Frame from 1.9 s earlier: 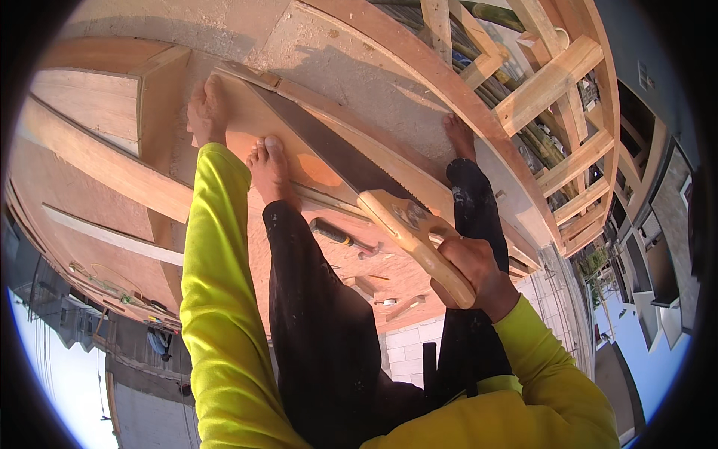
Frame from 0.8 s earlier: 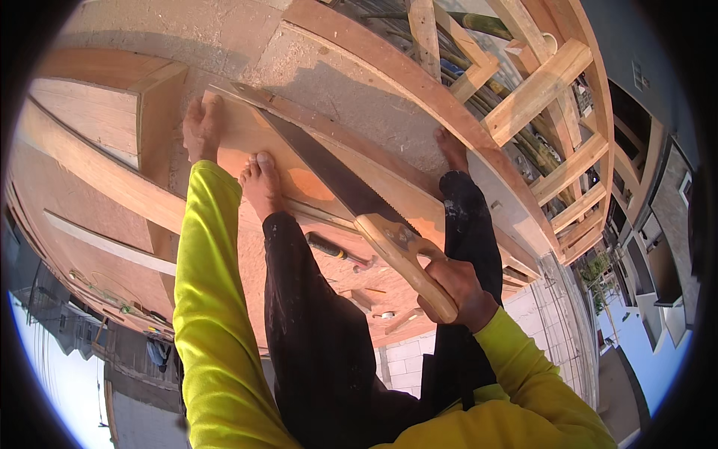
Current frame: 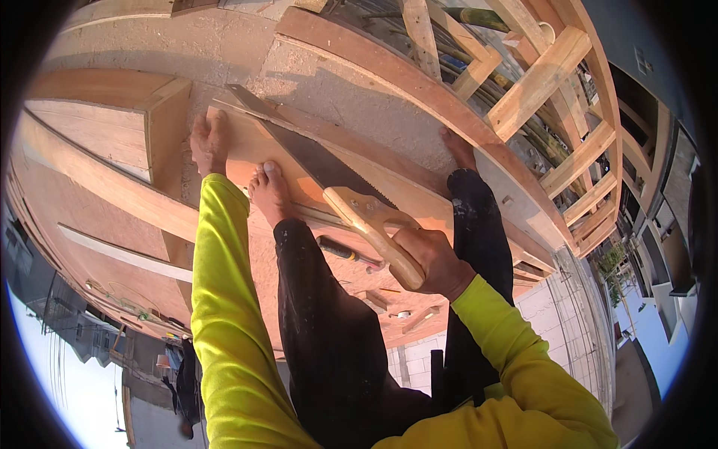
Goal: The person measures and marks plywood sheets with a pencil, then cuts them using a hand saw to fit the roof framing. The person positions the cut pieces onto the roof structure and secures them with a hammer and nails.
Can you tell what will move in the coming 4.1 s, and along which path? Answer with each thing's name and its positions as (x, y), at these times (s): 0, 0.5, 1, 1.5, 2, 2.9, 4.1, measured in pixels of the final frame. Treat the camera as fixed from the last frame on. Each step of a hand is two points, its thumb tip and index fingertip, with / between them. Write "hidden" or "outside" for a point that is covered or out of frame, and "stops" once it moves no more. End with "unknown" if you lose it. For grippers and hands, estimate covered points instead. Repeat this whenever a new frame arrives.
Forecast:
hand saw with wooden handle: (331, 180) (363, 206) (399, 231) (350, 182) (360, 190) (434, 249) (435, 247)
left hand: (218, 110)/(216, 109) (217, 109)/(216, 113) (212, 116)/(209, 118) (286, 159)/(243, 142) (289, 165)/(263, 144) (309, 149)/(253, 144) (312, 143)/(250, 134)
right hand: (400, 273)/(406, 258) (428, 290)/(432, 279) (449, 317)/(455, 307) (398, 256)/(400, 239) (401, 256)/(400, 218) (471, 303)/(472, 275) (480, 310)/(480, 285)

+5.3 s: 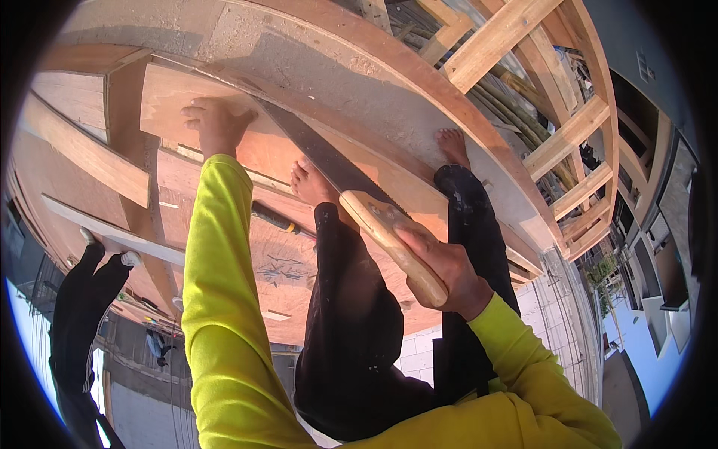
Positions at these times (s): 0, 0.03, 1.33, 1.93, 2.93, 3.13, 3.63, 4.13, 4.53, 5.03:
hand saw with wooden handle: (348, 185) (372, 200) (397, 211) (368, 170) (373, 171) (423, 222) (373, 167) (368, 173) (445, 245) (447, 241)
left hand: (252, 114)/(195, 101) (255, 110)/(197, 97) (255, 104)/(197, 93) (258, 104)/(199, 90) (255, 94)/(195, 83) (257, 101)/(197, 90) (323, 145)/(275, 123) (323, 138)/(285, 126) (324, 132)/(277, 125) (323, 127)/(275, 119)
right hand: (407, 273)/(398, 224) (422, 281)/(416, 238) (441, 288)/(440, 250) (428, 261)/(423, 218) (432, 261)/(428, 223) (470, 303)/(470, 272) (406, 229)/(404, 191) (408, 237)/(402, 202) (477, 304)/(480, 279) (480, 294)/(482, 268)

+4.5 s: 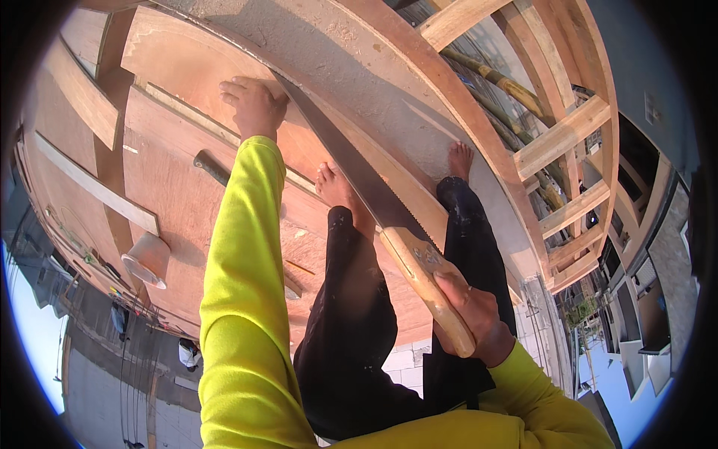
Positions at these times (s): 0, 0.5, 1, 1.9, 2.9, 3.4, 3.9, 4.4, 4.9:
hand saw with wooden handle: (381, 205) (383, 197) (381, 184) (386, 190) (342, 106) (354, 136) (391, 187) (416, 216) (416, 215)
right hand: (427, 299)/(429, 256) (432, 284)/(431, 237) (430, 274)/(426, 224) (430, 275)/(431, 227) (383, 222)/(380, 165) (394, 228)/(392, 181) (430, 276)/(433, 229) (449, 303)/(455, 263) (454, 299)/(457, 264)

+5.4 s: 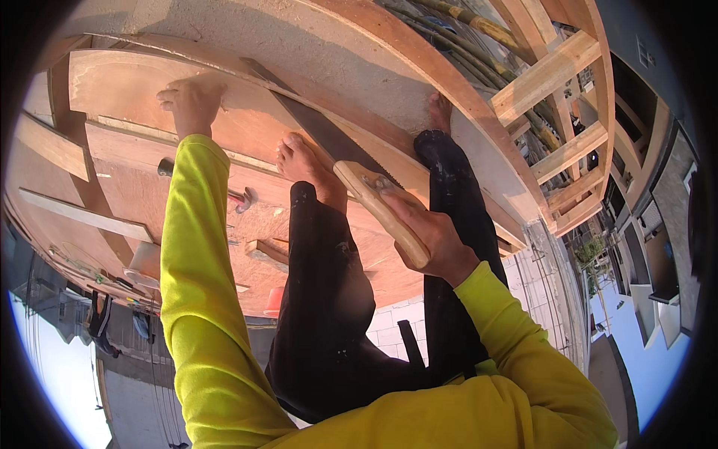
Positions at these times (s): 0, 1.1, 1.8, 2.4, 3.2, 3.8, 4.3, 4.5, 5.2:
hand saw with wooden handle: (340, 154) (333, 136) (408, 213) (373, 172) (406, 205) (373, 171) (411, 211) (419, 195) (394, 175)
left hand: (221, 81)/(169, 84) (258, 77)/(207, 97) (254, 81)/(205, 98) (264, 80)/(211, 94) (262, 80)/(210, 95) (236, 86)/(200, 92) (227, 94)/(188, 101) (267, 72)/(216, 86) (276, 94)/(228, 92)
right hand: (395, 237)/(390, 197) (379, 202)/(369, 160) (445, 281)/(448, 249) (422, 247)/(420, 211) (440, 270)/(442, 239) (424, 246)/(425, 213) (449, 278)/(450, 251) (456, 268)/(457, 240) (421, 230)/(421, 199)

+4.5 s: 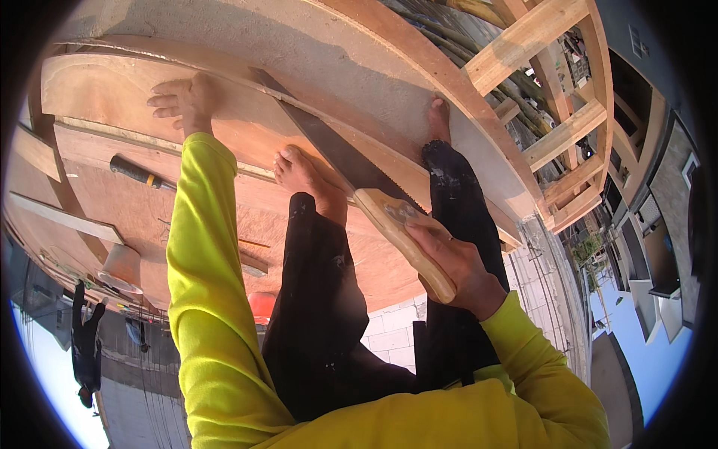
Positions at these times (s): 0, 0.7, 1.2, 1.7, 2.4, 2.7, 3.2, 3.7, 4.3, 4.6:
hand saw with wooden handle: (358, 176) (321, 153) (332, 164) (338, 171) (390, 205) (413, 226) (420, 225) (387, 190) (385, 194) (370, 167)
left hand: (205, 67)/(158, 89) (206, 87)/(162, 92) (288, 126)/(242, 97) (258, 114)/(224, 100) (257, 101)/(215, 97) stops
right hand: (420, 269)/(414, 231) (368, 222)/(360, 180) (379, 219)/(368, 176) (363, 228)/(363, 187) (439, 264)/(438, 235) (454, 281)/(454, 255) (462, 282)/(462, 257) (439, 259)/(439, 228) (432, 258)/(431, 230) (416, 238)/(412, 206)

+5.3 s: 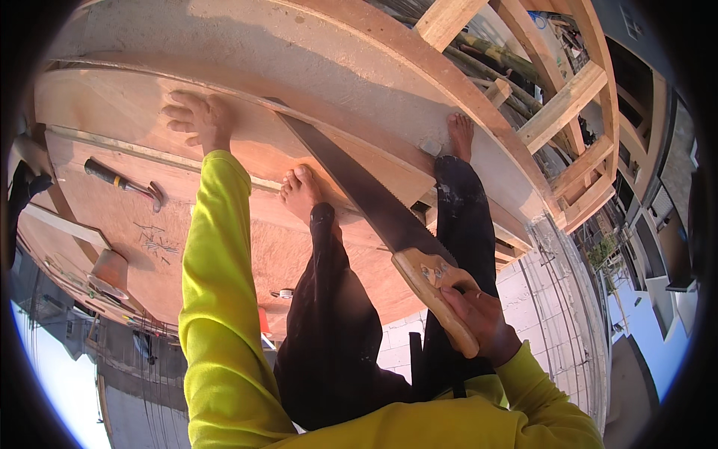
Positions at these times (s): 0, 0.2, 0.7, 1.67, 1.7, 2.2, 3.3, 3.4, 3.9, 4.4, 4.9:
hand saw with wooden handle: (388, 222) (326, 152) (330, 146) (354, 170) (349, 159) (349, 171) (380, 181) (403, 209) (434, 241) (444, 247) (413, 212)
left hand: (209, 100)/(177, 96) (214, 88)/(181, 87) (225, 88)/(184, 108) (245, 88)/(194, 120) (246, 88)/(195, 120) (264, 88)/(210, 121) (266, 89)/(211, 120) (262, 91)/(208, 125) (258, 84)/(203, 119) (259, 83)/(205, 119) (288, 94)/(233, 125)
right hand: (429, 296)/(429, 266) (371, 240)/(362, 195) (363, 220)/(365, 173) (427, 279)/(420, 243) (413, 270)/(406, 229) (394, 248)/(382, 205) (424, 264)/(421, 227) (445, 290)/(443, 258) (465, 306)/(467, 277) (476, 314)/(477, 287) (446, 275)/(445, 241)

